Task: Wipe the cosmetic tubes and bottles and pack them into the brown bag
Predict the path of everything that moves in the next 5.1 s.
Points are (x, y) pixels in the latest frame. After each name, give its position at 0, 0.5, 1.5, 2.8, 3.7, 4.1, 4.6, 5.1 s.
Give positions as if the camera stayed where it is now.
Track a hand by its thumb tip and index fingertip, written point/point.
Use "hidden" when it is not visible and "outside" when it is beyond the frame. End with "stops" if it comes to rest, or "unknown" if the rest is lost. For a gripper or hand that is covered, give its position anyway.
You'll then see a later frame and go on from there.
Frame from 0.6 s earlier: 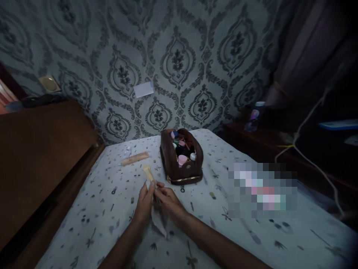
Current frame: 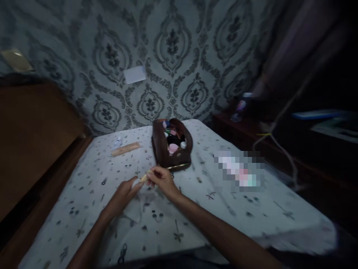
yellow-beige tube with silver cap: (144, 179) (145, 177) (136, 184) (134, 184) (139, 186) (136, 185) (132, 183) (135, 182)
white wet wipe: (136, 185) (136, 181) (117, 182) (143, 183) (129, 182) (125, 182) (140, 182) (123, 177)
left hand: (142, 183)/(141, 189) (139, 179)/(135, 183) (118, 190)/(120, 180) (135, 192)/(144, 176) unknown
right hand: (145, 173)/(147, 178) (150, 174)/(150, 178) (147, 186)/(145, 187) (149, 187)/(144, 171) (146, 190)/(143, 189) (146, 190)/(142, 187) (146, 187)/(146, 189) (146, 184)/(144, 185)

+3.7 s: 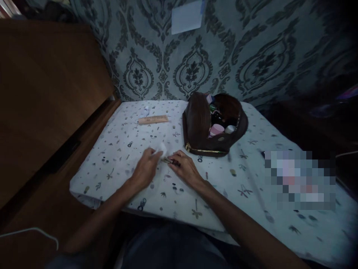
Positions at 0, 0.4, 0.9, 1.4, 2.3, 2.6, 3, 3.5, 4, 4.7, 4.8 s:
yellow-beige tube with silver cap: (163, 158) (160, 157) (158, 154) (161, 154) (161, 153) (160, 152) (164, 155) (162, 151) (164, 153) (165, 155) (162, 157)
white wet wipe: (155, 153) (150, 151) (166, 156) (148, 146) (148, 145) (168, 154) (159, 152) (171, 156) (155, 146) (154, 161) (148, 162)
right hand: (170, 164)/(167, 162) (171, 164)/(167, 161) (171, 162)/(170, 164) (172, 159)/(169, 159) (172, 160)/(169, 158) (172, 159)/(170, 160) (172, 161)/(170, 159) (174, 159)/(171, 159) (172, 159)/(171, 160) (172, 154)/(164, 149) (168, 156)/(162, 155)

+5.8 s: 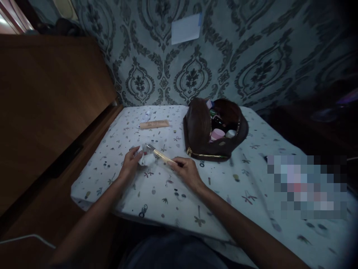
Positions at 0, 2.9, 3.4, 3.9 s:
yellow-beige tube with silver cap: (162, 156) (294, 84) (246, 113) (225, 120)
white wet wipe: (146, 155) hidden (196, 175) hidden
right hand: (168, 163)/(167, 167) (286, 85)/(279, 91) (245, 115)/(255, 119) (227, 118)/(226, 121)

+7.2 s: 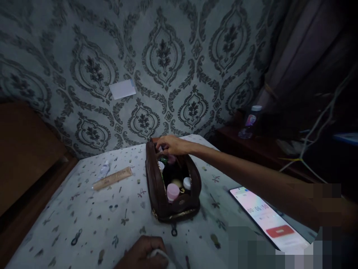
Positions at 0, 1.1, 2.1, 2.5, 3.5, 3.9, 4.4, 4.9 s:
white tube with purple print: (105, 169) (99, 172) (102, 195) (94, 265) (122, 253) outside outside outside
white wet wipe: (161, 258) (97, 183) (100, 190) (93, 246) outside outside outside outside
left hand: (163, 256)/(164, 255) (99, 169)/(100, 173) (104, 196)/(109, 185) (99, 242)/(103, 240) (108, 247)/(119, 246) outside outside outside/(96, 264)
right hand: (162, 153)/(157, 152) (163, 149)/(156, 149) (115, 232)/(120, 215) (102, 262)/(112, 249) (114, 265)/(123, 229) outside/(120, 252) outside outside

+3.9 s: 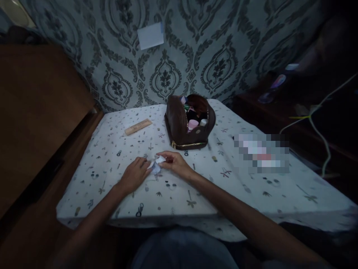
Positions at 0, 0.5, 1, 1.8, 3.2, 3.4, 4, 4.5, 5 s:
white tube with purple print: (155, 166) (150, 169) (152, 168) (152, 167) (157, 160) (155, 159) (158, 162) (161, 159) (156, 159)
white wet wipe: (150, 164) (165, 165) (135, 168) (133, 168) (140, 158) (135, 155) (154, 157) (155, 152) (141, 156)
left hand: (151, 169)/(152, 165) (163, 168)/(167, 162) (132, 171)/(139, 163) (132, 172)/(136, 165) (139, 156)/(143, 148) (135, 155)/(137, 144) (149, 160)/(155, 157) (148, 162)/(153, 153) (137, 159)/(143, 155)
right hand: (158, 165)/(156, 156) (165, 171)/(170, 169) (166, 170)/(167, 168) (166, 171)/(164, 165) (170, 159)/(168, 162) (168, 167)/(166, 161) (170, 166)/(165, 162) stops

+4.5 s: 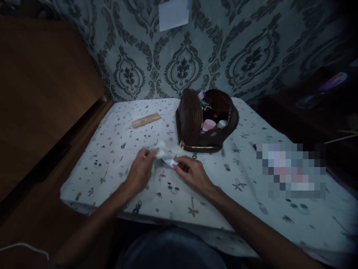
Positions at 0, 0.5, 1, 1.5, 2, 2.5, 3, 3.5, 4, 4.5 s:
white tube with purple print: (166, 159) (161, 158) (159, 158) (165, 162) (173, 158) (174, 133) (164, 153) (181, 135) (218, 115) (225, 95)
white wet wipe: (161, 149) (145, 152) (172, 159) (160, 152) (176, 155) (183, 160) (163, 166) (162, 150) (186, 137) (171, 149)
left hand: (151, 160)/(158, 151) (141, 154)/(147, 150) (162, 168)/(174, 158) (156, 154)/(159, 150) (167, 164)/(173, 160) (172, 164)/(180, 160) (165, 153)/(162, 147) (160, 138)/(156, 137) (191, 125)/(188, 126) (174, 142)/(173, 145)
right hand: (176, 166)/(173, 165) (176, 166)/(172, 164) (176, 165)/(178, 170) (175, 162)/(177, 169) (172, 166)/(176, 164) (185, 156)/(183, 151) (185, 159)/(180, 160) (200, 156)/(193, 153) (231, 138)/(219, 138) (236, 101)/(241, 107)

